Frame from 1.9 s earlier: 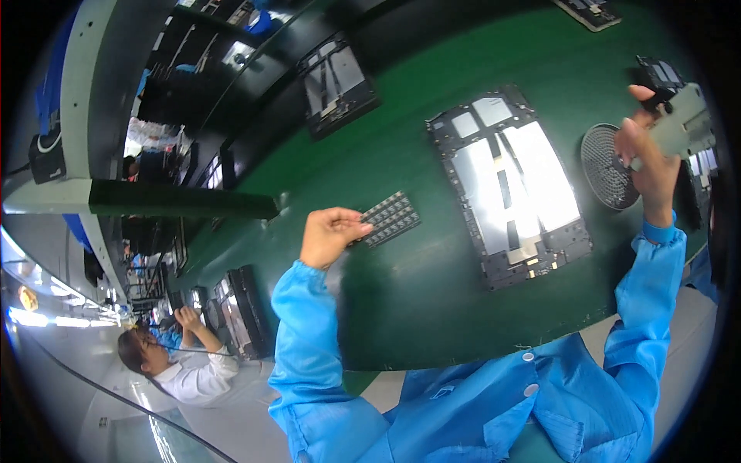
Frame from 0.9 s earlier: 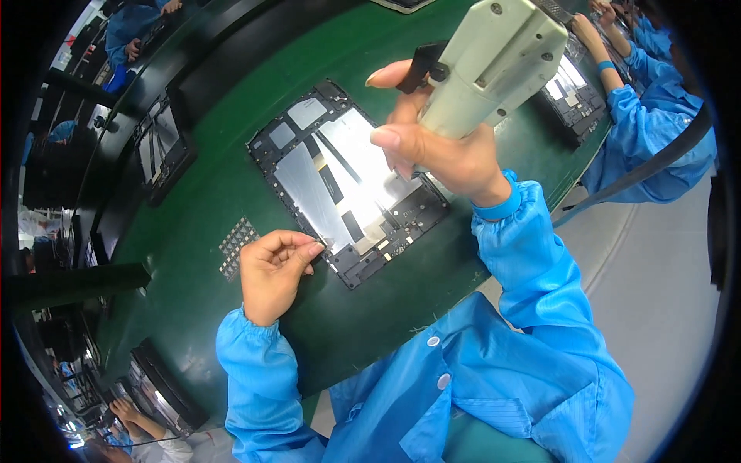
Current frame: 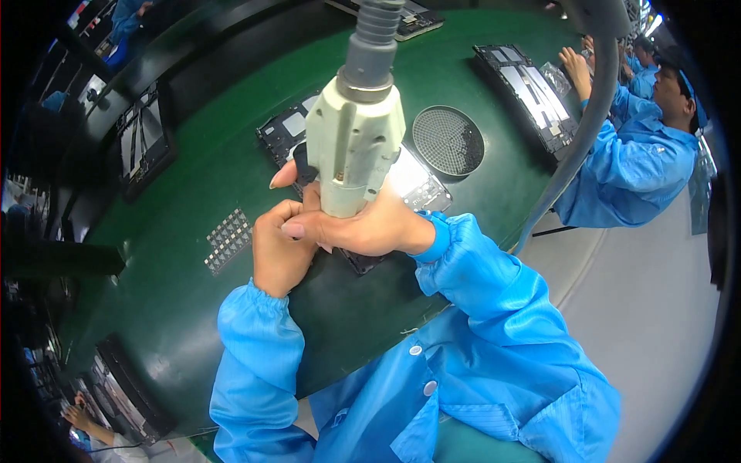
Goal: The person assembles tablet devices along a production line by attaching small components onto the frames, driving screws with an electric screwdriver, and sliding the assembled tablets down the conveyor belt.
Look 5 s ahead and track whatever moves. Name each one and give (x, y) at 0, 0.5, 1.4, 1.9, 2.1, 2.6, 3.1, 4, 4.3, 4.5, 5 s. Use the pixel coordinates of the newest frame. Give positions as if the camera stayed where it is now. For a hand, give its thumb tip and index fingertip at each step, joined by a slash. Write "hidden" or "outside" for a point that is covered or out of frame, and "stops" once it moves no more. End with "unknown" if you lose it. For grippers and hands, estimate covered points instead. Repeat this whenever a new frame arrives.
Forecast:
pale green electric screwdriver: (354, 141) (358, 147) (367, 168) (475, 48) (462, 49) (456, 50) (395, 97) (341, 172) (393, 106) (455, 92) (406, 135)
black and silver tablet frame: (347, 179) (347, 179) (347, 179) (347, 179) (347, 179) (347, 179) (347, 179) (347, 179) (328, 165) (268, 150) (208, 96)
left hand: (321, 225)/(315, 220) (325, 225)/(317, 220) (321, 230)/(312, 225) (590, 353)/(526, 335) (625, 302)/(554, 301) (546, 351)/(535, 304) (391, 286)/(398, 260) (387, 275)/(392, 244) (379, 255)/(376, 226) (303, 227)/(293, 201) (296, 104)/(283, 93)
right hand: (292, 239)/(281, 179) (295, 235)/(286, 184) (310, 228)/(304, 179) (413, 75)/(422, 53) (408, 76)/(414, 57) (405, 82)/(412, 67) (305, 191)/(298, 141) (284, 234)/(274, 190) (302, 194)/(300, 138) (371, 152)/(348, 88) (364, 182)/(351, 132)

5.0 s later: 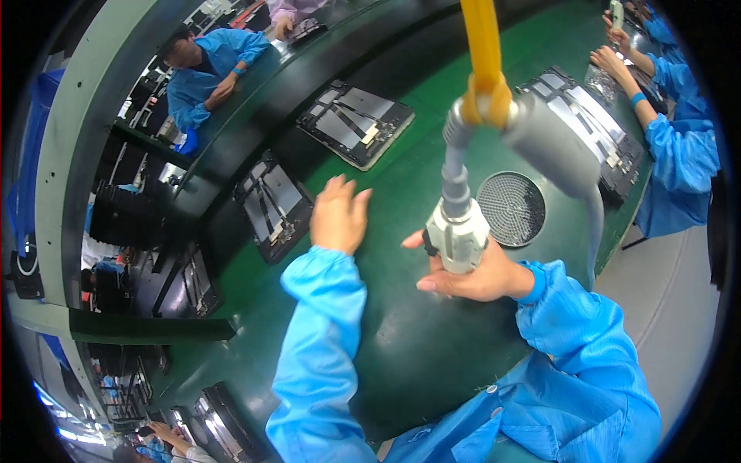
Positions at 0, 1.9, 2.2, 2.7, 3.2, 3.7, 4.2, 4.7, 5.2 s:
pale green electric screwdriver: (457, 235) (531, 109) (524, 112) (506, 120) (549, 132) (504, 196) (391, 244) (394, 264) (593, 144)
tiny metal component: hidden hidden (407, 263) (362, 277) (401, 308) (406, 290) hidden hidden hidden
left hand: (367, 193)/(354, 181) (323, 324)/(313, 332) (399, 270)/(397, 263) (356, 283)/(352, 284) (393, 307)/(391, 300) (400, 293)/(395, 291) (393, 286)/(389, 284) (393, 286)/(391, 272) (486, 269)/(479, 259)
right hand: (424, 286)/(410, 240) (495, 159)/(500, 144) (490, 156)/(491, 134) (480, 164)/(483, 148) (486, 167)/(487, 139) (420, 266)/(418, 221) (361, 309)/(357, 285) (363, 315)/(359, 292) (496, 197)/(498, 140)

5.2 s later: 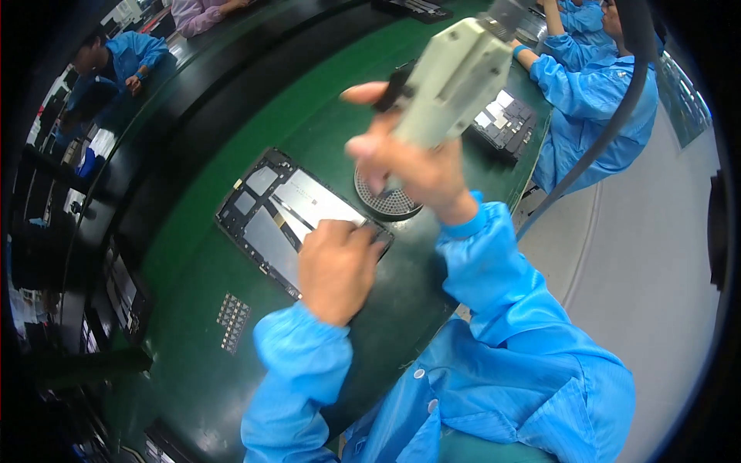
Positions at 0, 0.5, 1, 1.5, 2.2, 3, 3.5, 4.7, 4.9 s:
pale green electric screwdriver: (452, 83) (417, 80) (371, 107) (412, 102) (239, 207) (269, 177) (283, 227) (339, 228) (383, 131)
black and silver tablet frame: (296, 226) (296, 226) (296, 226) (296, 226) (296, 226) (279, 221) (195, 192) hidden hidden
black and silver tablet frame: hidden hidden hidden hidden (387, 20) (387, 20) (387, 20) (278, 88) (259, 230)
left hand: (371, 244)/(362, 234) (423, 251)/(415, 238) (340, 301)/(333, 275) (346, 292)/(330, 273) (346, 294)/(344, 270) (333, 278)/(330, 257) (219, 209)/(205, 195) (310, 103)/(329, 58) (271, 257)/(268, 231)
right hand: (353, 152)/(351, 100) (369, 131)/(372, 111) (341, 155)/(342, 136) (344, 154)/(344, 123) (225, 278)/(214, 253) (237, 256)/(227, 222) (287, 302)/(262, 269) (400, 319)/(355, 297) (432, 257)/(391, 226)

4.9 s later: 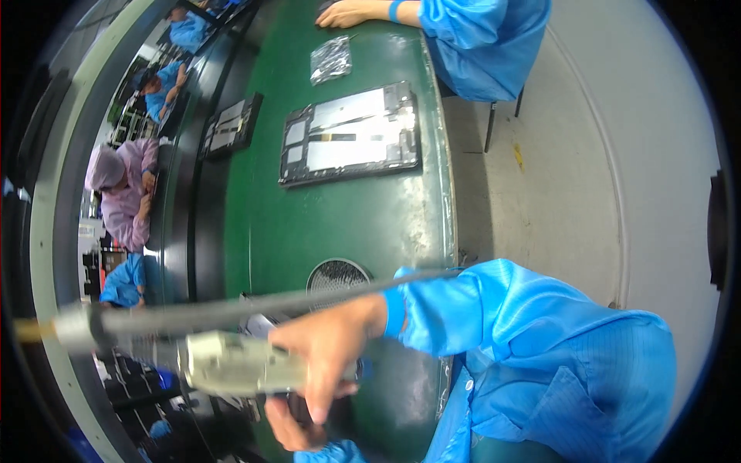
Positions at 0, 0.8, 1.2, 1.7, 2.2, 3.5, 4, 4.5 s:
pale green electric screwdriver: (243, 365) (245, 261) (247, 268) (251, 257) (248, 271) (244, 337) (248, 358) (256, 381)
black and silver tablet frame: (284, 370) (326, 368) (327, 352) (305, 356) (312, 363) stops
left hand: (292, 400)/(274, 395) (374, 400)/(353, 399) (293, 392)/(258, 386) (380, 349)/(349, 330) (323, 427)/(308, 429) (333, 411)/(331, 406) (332, 399)/(330, 396) (333, 394)/(321, 393)
right hand: (325, 420)/(296, 408) (259, 314)/(248, 291) (265, 314)/(256, 296) (263, 310)/(248, 283) (261, 314)/(242, 288) (266, 377)/(244, 353) (275, 399)/(251, 376) (283, 424)/(259, 402)

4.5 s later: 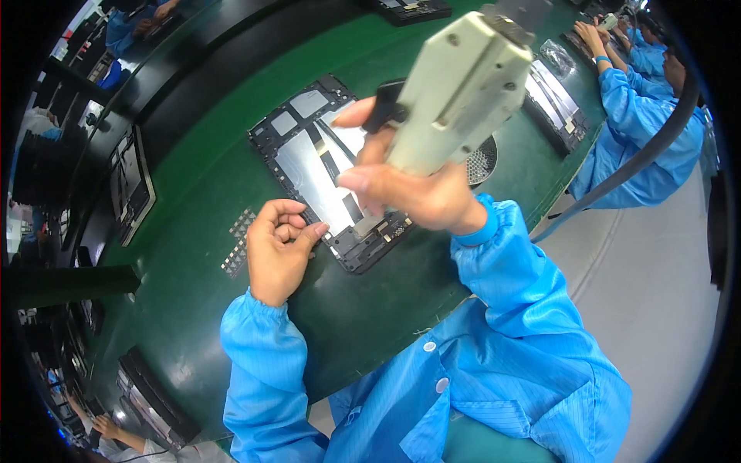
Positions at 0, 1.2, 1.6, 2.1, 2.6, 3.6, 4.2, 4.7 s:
pale green electric screwdriver: (457, 95) (320, 184) (505, 67) (456, 54) (472, 50) (314, 132) (336, 159) (445, 92)
black and silver tablet frame: (336, 174) (336, 174) (336, 174) (336, 174) (336, 174) (336, 174) (336, 174) (287, 161)
left hand: (322, 227)/(306, 213) (300, 213)/(297, 206) (371, 259)/(369, 237) (379, 257)/(388, 242) (382, 257)/(386, 238) (390, 251)/(391, 229) (394, 254)/(395, 237) (340, 235)/(335, 209)
right hand: (338, 183)/(339, 122) (273, 244)/(264, 214) (410, 121)/(418, 75) (410, 91)/(415, 71) (411, 86)/(418, 61) (270, 213)/(259, 174) (278, 229)/(265, 188) (340, 155)/(343, 105)

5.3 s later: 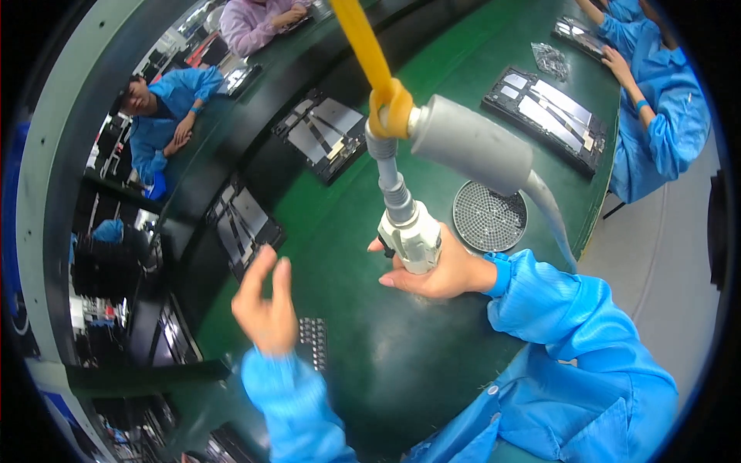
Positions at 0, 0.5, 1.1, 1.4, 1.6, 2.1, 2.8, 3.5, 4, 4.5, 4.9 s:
pale green electric screwdriver: (411, 237) (435, 200) (430, 190) (419, 212) (408, 222) (396, 209) (452, 197) (454, 157) (463, 154) (503, 111) (465, 104)
strip of small metal components: (311, 343) (311, 343) (311, 343) (311, 343) (311, 343) (311, 343) (311, 343) (326, 324) (312, 331) stops
black and silver tablet frame: (323, 133) (323, 133) (323, 133) (323, 133) (323, 133) (303, 152) (384, 277) (396, 273) stops
tiny metal component: hidden hidden hidden hidden hidden hidden hidden hidden hidden (393, 290) (329, 335)
left hand: (283, 268)/(274, 254) (501, 332)/(485, 292) (495, 307)/(473, 292) (391, 277)/(375, 255) (340, 200)/(316, 171) (298, 222)/(288, 190) (386, 318)/(346, 289) (319, 324)/(308, 317) (347, 323)/(340, 334) (390, 303)/(389, 291) (332, 341)/(324, 333)
right hand: (392, 280)/(379, 243) (397, 270)/(388, 227) (400, 242)/(393, 187) (393, 250)/(388, 208) (391, 245)/(387, 210) (391, 238)/(385, 195) (459, 274)/(408, 254) (430, 231)/(398, 189) (429, 229)/(403, 175) (460, 171)/(458, 145) (440, 161)/(433, 121)

